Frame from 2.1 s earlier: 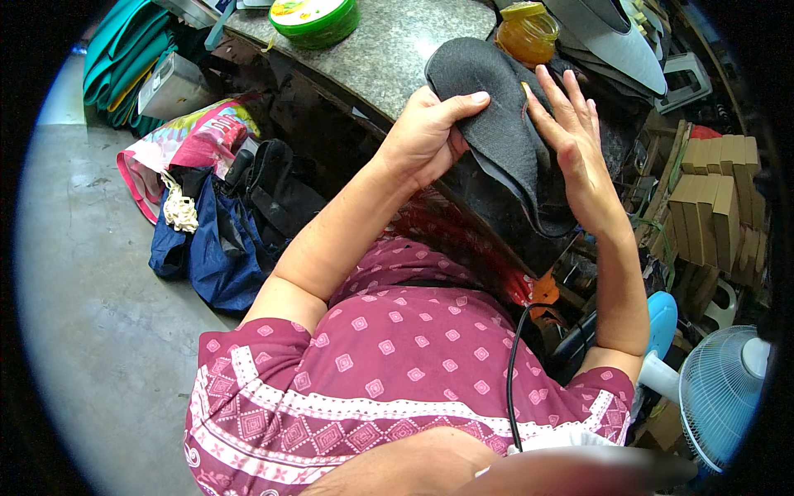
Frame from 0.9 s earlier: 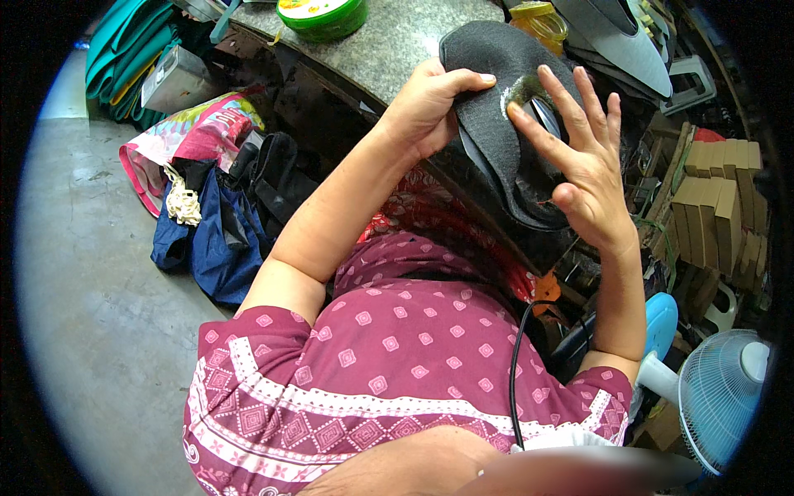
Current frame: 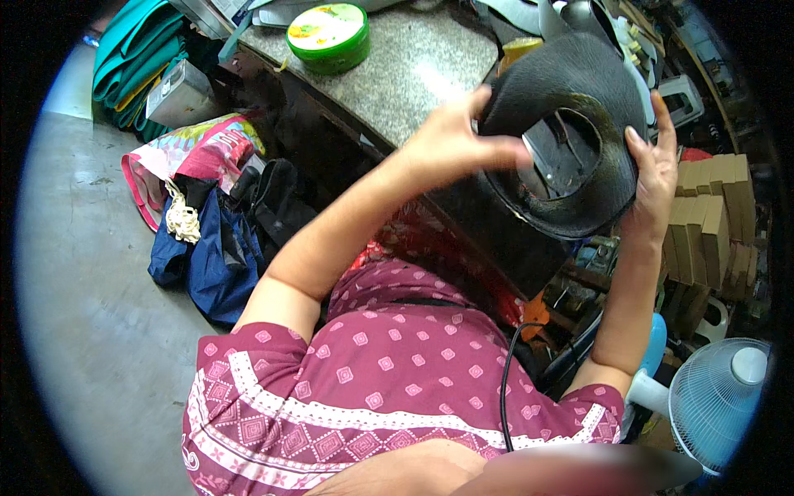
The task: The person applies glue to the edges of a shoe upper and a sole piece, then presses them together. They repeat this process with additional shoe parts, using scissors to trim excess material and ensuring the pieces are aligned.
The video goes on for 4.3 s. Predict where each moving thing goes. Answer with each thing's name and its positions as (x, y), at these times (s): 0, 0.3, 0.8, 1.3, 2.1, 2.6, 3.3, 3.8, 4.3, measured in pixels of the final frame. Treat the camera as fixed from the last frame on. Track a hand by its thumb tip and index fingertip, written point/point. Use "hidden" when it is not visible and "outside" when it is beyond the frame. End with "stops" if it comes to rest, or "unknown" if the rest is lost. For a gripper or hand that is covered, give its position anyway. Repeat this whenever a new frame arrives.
grey shoe upper with black lining: (571, 124) (526, 158) (494, 161) (511, 167) (493, 168) (492, 164) (494, 175) (486, 177) (482, 170)
left hand: (527, 139)/(519, 111) (477, 140)/(483, 122) (456, 127)/(471, 101) (471, 110)/(493, 95) (451, 121)/(470, 101) (458, 124)/(474, 103) (478, 117)/(502, 103) (477, 109)/(500, 98) (484, 103)/(503, 89)
right hand: (628, 131)/(646, 93) (594, 117)/(602, 89) (570, 66)/(544, 57) (586, 100)/(569, 60) (609, 97)/(601, 110) (550, 38)/(551, 42) (567, 161)/(513, 107) (546, 221)/(494, 149) (521, 248)/(487, 166)

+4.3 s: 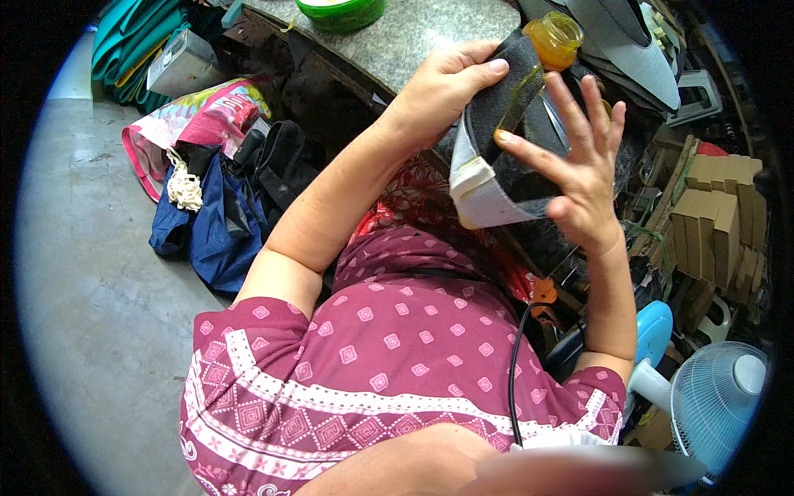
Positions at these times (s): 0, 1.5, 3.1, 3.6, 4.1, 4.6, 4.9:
grey shoe upper with black lining: (502, 136) (508, 131) (495, 62) (485, 51) (576, 53) (558, 52) (559, 50)
left hand: (508, 67)/(528, 55) (508, 58)/(531, 53) outside (499, 27)/(500, 5) (499, 11)/outside outside outside
right hand: (544, 220)/(508, 132) (586, 162)/(548, 71) (604, 42)/(571, 31) (581, 88)/(553, 47) (556, 94)/(530, 53) (566, 105)/(536, 80) (556, 112)/(523, 75)

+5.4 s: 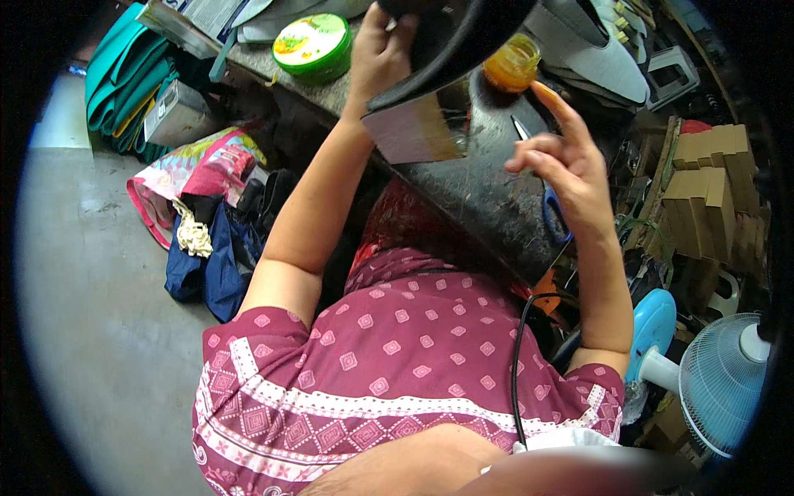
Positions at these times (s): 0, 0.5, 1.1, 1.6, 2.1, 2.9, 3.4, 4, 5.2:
grey shoe upper with black lining: (440, 68) (486, 124) (451, 101) (577, 118) (632, 72) (605, 66) (604, 57) stops
left hand: (417, 17)/(413, 1) (429, 42)/(440, 29) (417, 65)/(458, 35) (558, 87)/(591, 68) (585, 23)/(595, 7) (567, 15)/outside (533, 11)/outside (401, 68)/(400, 56) outside
right hand: (531, 158)/(538, 94) (633, 176)/(657, 141) (603, 136)/(648, 92) (627, 147)/(582, 118) (654, 83)/(682, 85) (625, 81)/(656, 83) (633, 81)/(665, 69) (515, 72)/(528, 45) (606, 78)/(595, 40)

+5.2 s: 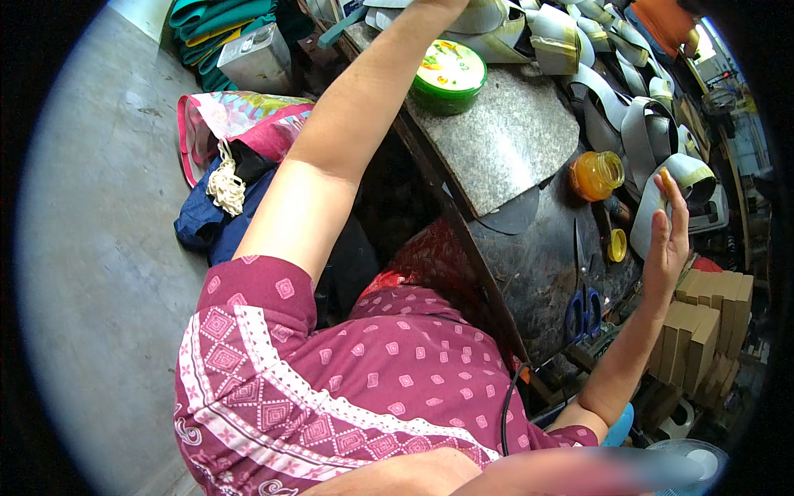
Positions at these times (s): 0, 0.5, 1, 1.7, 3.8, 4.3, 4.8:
grey shoe upper with black lining: (478, 15) (582, 202) (542, 204) (530, 192) (550, 216) (551, 215) (563, 203)
left hand: outside (549, 130)/(569, 113) (509, 141)/(522, 121) (465, 191)/(479, 164) unknown
right hand: (660, 212)/(662, 176) (684, 235)/(703, 193) (547, 280)/(637, 180) (552, 255)/(608, 189) (586, 219)/(646, 178) (583, 220)/(642, 176) (598, 217)/(660, 187)

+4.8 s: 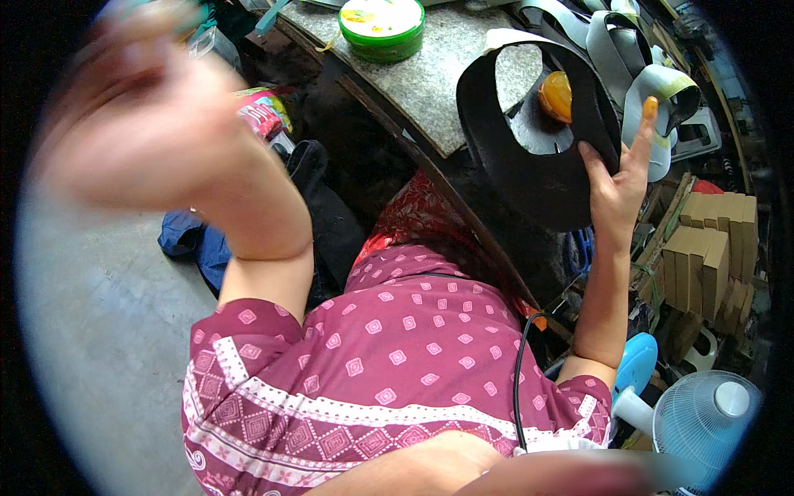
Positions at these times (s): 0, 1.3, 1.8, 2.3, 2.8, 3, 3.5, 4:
grey shoe upper with black lining: (540, 130) (488, 157) (487, 136) (472, 157) (476, 162) (477, 161) (506, 174) (535, 178)
blue-handled scissors: (579, 242) (574, 223) (592, 207) (592, 197) (595, 193) (601, 206) (575, 207) (587, 214)
right hand: (581, 141)/(645, 102) (584, 258)/(609, 198) (601, 246)/(631, 188) (583, 231)/(613, 161) (586, 215)/(619, 153) (594, 235)/(625, 170) (590, 214)/(629, 169) (607, 170)/(657, 128)

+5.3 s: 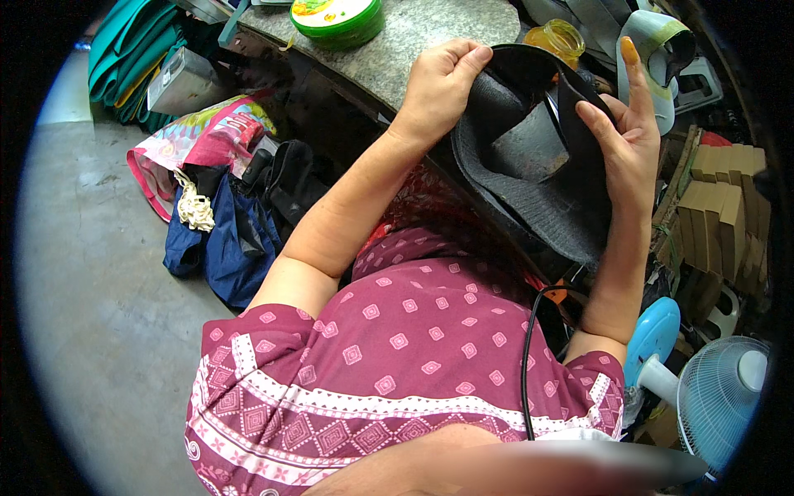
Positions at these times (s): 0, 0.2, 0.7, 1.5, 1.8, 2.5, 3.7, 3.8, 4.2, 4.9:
grey shoe upper with black lining: (533, 155) (530, 154) (531, 152) (377, 59) (403, 69) (438, 91) (445, 67) (449, 67) (490, 56) (473, 67)
left hand: (489, 52)/(489, 54) (488, 54)/(485, 57) (508, 66)/(517, 38) (440, 25)/(452, 17) (461, 36)/(467, 24) (491, 42)/(498, 33) (500, 51)/(506, 45) (500, 51)/(506, 46) (517, 93)/(524, 53) (512, 53)/(521, 41)
right hand: (583, 104)/(623, 53) (584, 103)/(628, 53) (552, 115)/(612, 43) (595, 49)/(562, 37) (628, 56)/(596, 40) (557, 141)/(516, 111) (582, 111)/(547, 81) (580, 112)/(545, 80) (571, 102)/(534, 75) (589, 106)/(566, 90)

